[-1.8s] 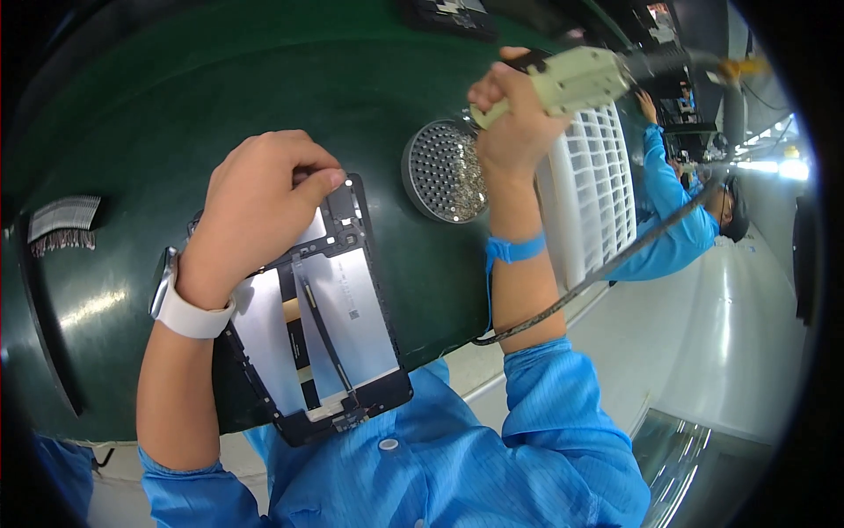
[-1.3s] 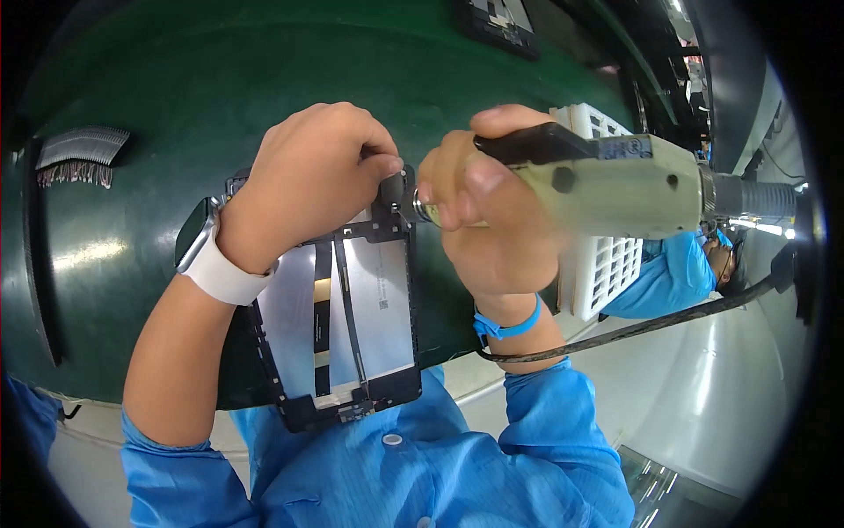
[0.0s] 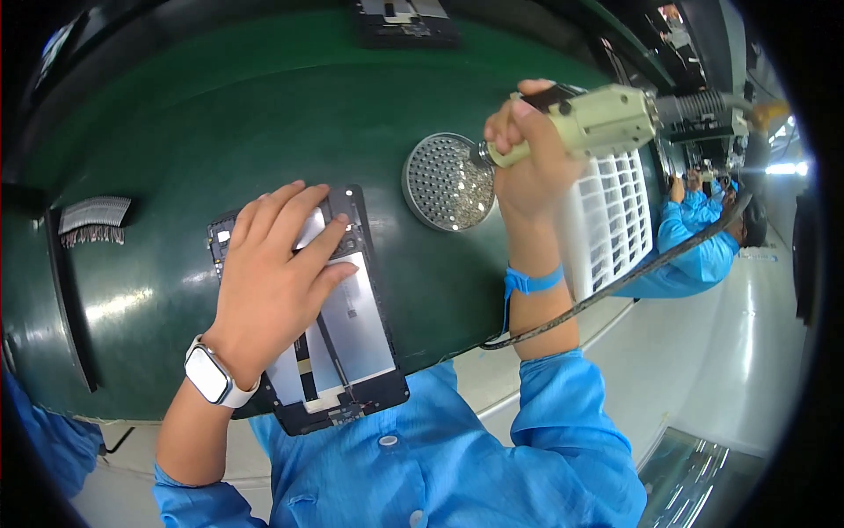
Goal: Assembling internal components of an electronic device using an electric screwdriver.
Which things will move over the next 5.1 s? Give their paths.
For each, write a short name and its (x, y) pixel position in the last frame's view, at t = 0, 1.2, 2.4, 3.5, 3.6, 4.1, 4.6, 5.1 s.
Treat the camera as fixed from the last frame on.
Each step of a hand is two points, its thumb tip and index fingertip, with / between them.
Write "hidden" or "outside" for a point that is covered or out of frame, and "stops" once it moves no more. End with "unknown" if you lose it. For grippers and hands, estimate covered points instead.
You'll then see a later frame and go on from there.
pale green electric screwdriver: (591, 124) (593, 129) (567, 125) (581, 128) (579, 127) (575, 125) (571, 124) (579, 126)
open tablet assembly: (316, 312) (237, 76) (135, 38) stops
open tablet assembly: (402, 20) (402, 20) (358, 19) (303, 209) stops
left hand: (342, 273)/(336, 230) (242, 177)/(240, 149) (285, 56)/(262, 36) (316, 325)/(275, 295) (310, 325)/(269, 295) (135, 201)/(136, 178) (333, 83)/(321, 79) (332, 76)/(318, 76)
right hand: (523, 101)/(526, 88) (529, 104)/(538, 90) (505, 112)/(524, 97) (510, 114)/(530, 96) (509, 114)/(529, 96) (506, 111)/(524, 94) (510, 105)/(528, 87) (514, 110)/(531, 89)

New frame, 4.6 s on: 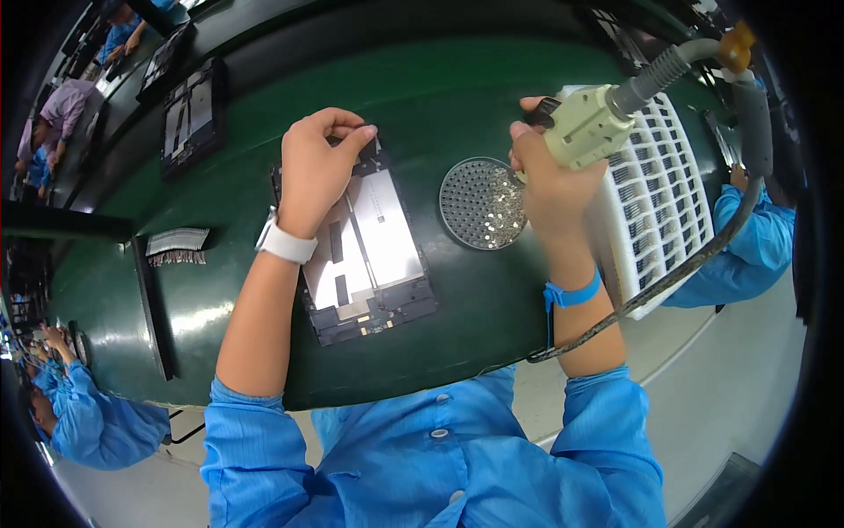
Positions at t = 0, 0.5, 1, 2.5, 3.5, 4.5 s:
pale green electric screwdriver: (583, 128) (588, 129) (587, 129) (462, 127) (568, 92) (463, 168)
open tablet assembly: (356, 240) (362, 239) (359, 244) (361, 326) (355, 321) (346, 325)
left hand: (367, 128)/(358, 125) (369, 120)/(359, 120) (364, 115)/(359, 117) (390, 211)/(387, 206) (387, 213)/(387, 208) (391, 212)/(392, 213)
right hand: (518, 122)/(533, 100) (518, 127)/(531, 103) (517, 127)/(530, 103) (385, 156)/(378, 135) (507, 93)/(508, 83) (375, 202)/(371, 171)

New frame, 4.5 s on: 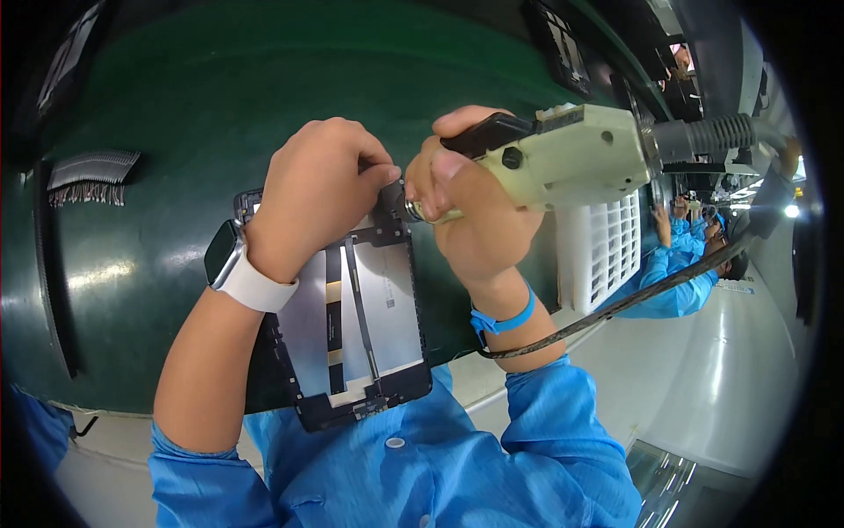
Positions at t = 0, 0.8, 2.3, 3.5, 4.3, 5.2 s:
pale green electric screwdriver: (567, 161) (554, 173) (558, 169) (582, 170) (584, 122) (580, 119)
open tablet assembly: (346, 306) (432, 325) outside stops
open tablet assembly: (561, 46) (561, 46) (561, 46) (413, 82) (362, 155) (360, 157)
left hand: (386, 172)/(383, 174) (384, 237)/(379, 222) (457, 51)/(459, 16) (285, 124)/(276, 86) (311, 278)/(282, 229) (315, 279)/(281, 228)
right hand: (435, 158)/(445, 122) (462, 158)/(477, 131) (536, 171)/(558, 144) (547, 155)/(568, 144) (538, 109)/(540, 97) (532, 107)/(535, 97)

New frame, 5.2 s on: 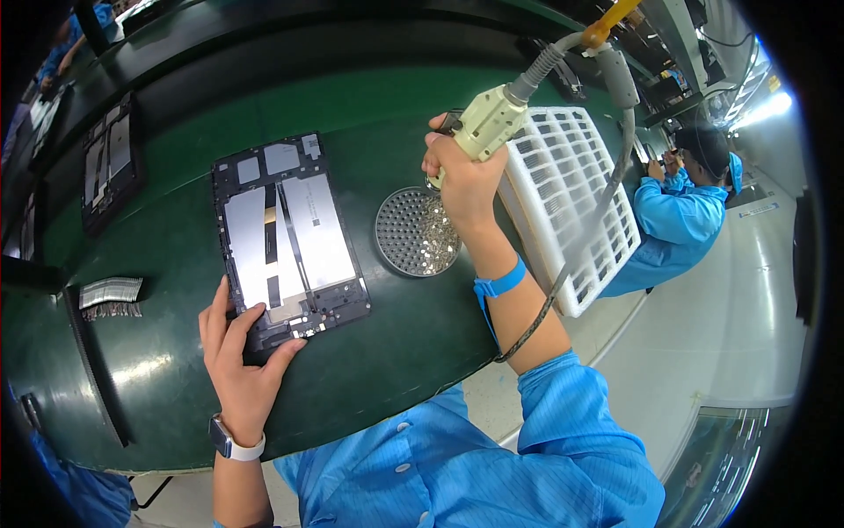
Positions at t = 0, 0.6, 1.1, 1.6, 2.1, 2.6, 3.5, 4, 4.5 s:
pale green electric screwdriver: (488, 124) (531, 151) (527, 153) (517, 162) (504, 171) (506, 133) (419, 142) (405, 145) (518, 156)
open tablet assembly: (289, 244) (297, 239) (297, 239) (298, 250) (302, 255) (325, 348) (337, 353) stops
small black component: hidden hidden (229, 168) (290, 142) hidden hidden hidden hidden hidden
left hand: (298, 345)/(258, 311) (144, 288)/(139, 262) (231, 175)/(222, 158) (306, 144)/(300, 133) (307, 151)/(303, 147) (326, 231)/(323, 226) (329, 236)/(332, 234) stops
right hand: (435, 136)/(436, 125) (466, 153)/(472, 132) (459, 156)/(474, 134) (449, 167)/(468, 141) (440, 179)/(459, 151) (406, 159)/(412, 131) (340, 174)/(338, 152) (334, 178)/(332, 156) (449, 161)/(450, 145)

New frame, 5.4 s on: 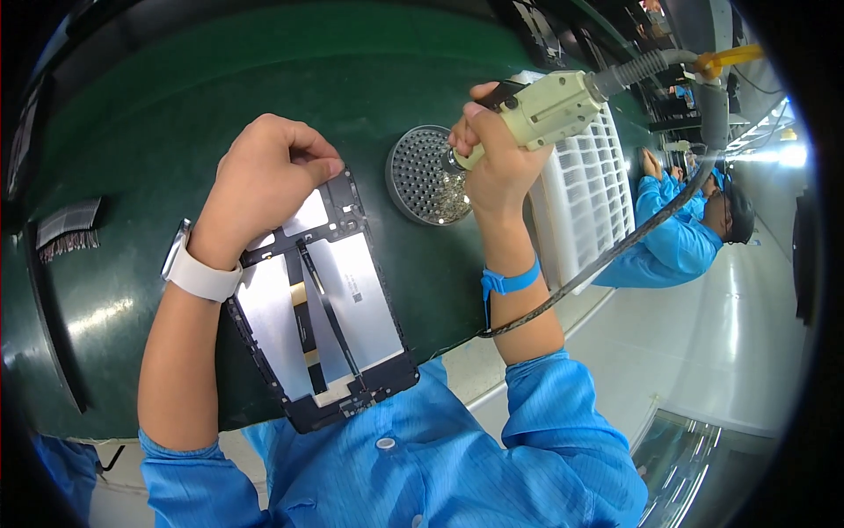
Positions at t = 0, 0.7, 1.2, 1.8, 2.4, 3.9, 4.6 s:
pale green electric screwdriver: (547, 111) (487, 110) (462, 122) (507, 118) (489, 119) (494, 121) (571, 131)
open tablet assembly: (318, 306) (309, 313) (312, 315) (357, 328) (357, 297) (141, 31) (141, 31)
open tablet assembly: (541, 33) (541, 33) (541, 33) (541, 33) (541, 33) (466, 10) (341, 55)
left hand: (329, 168)/(328, 163) (336, 169)/(339, 167) (332, 169)/(336, 165) (328, 265)/(316, 212) (363, 396)/(371, 339) (458, 49)/(452, 12) (238, 99)/(231, 70)
right hand: (474, 106)/(478, 94) (352, 135)/(362, 101) (342, 149)/(344, 118) (445, 118)/(467, 93) (452, 125)/(465, 104) (473, 125)/(502, 85) (495, 125)/(511, 97)

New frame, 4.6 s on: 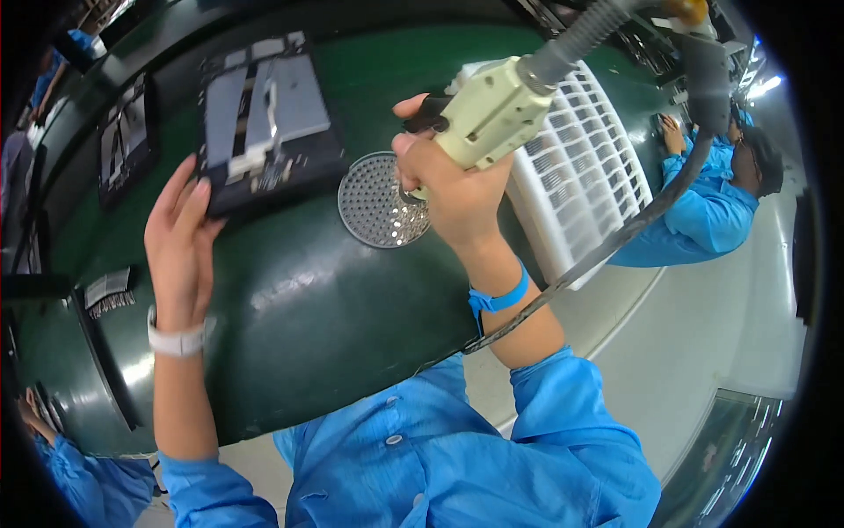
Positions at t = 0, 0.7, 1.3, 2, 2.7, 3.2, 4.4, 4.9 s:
pale green electric screwdriver: (491, 115) (494, 189) (489, 186) (519, 148) (497, 144) (489, 137) (367, 117) (354, 125)
open tablet assembly: (264, 125) (254, 205) (255, 203) (244, 215) (252, 263) (269, 261) (302, 346) (305, 344)
small black component: hidden hidden hidden hidden (130, 282) (242, 148) hidden hidden
left hand: (203, 184)/(198, 157) (256, 313)/(231, 272) (252, 314)/(227, 274) (259, 324)/(225, 284) (138, 279)/(130, 270) (255, 149)/(250, 144) (297, 225)/(296, 219) (298, 227)/(300, 226)
right hand: (403, 140)/(412, 106) (396, 207)/(403, 180) (390, 208)/(397, 181) (403, 177)/(404, 140) (410, 161)/(408, 124) (388, 159)/(408, 119) (282, 169)/(281, 141) (282, 170)/(277, 149)

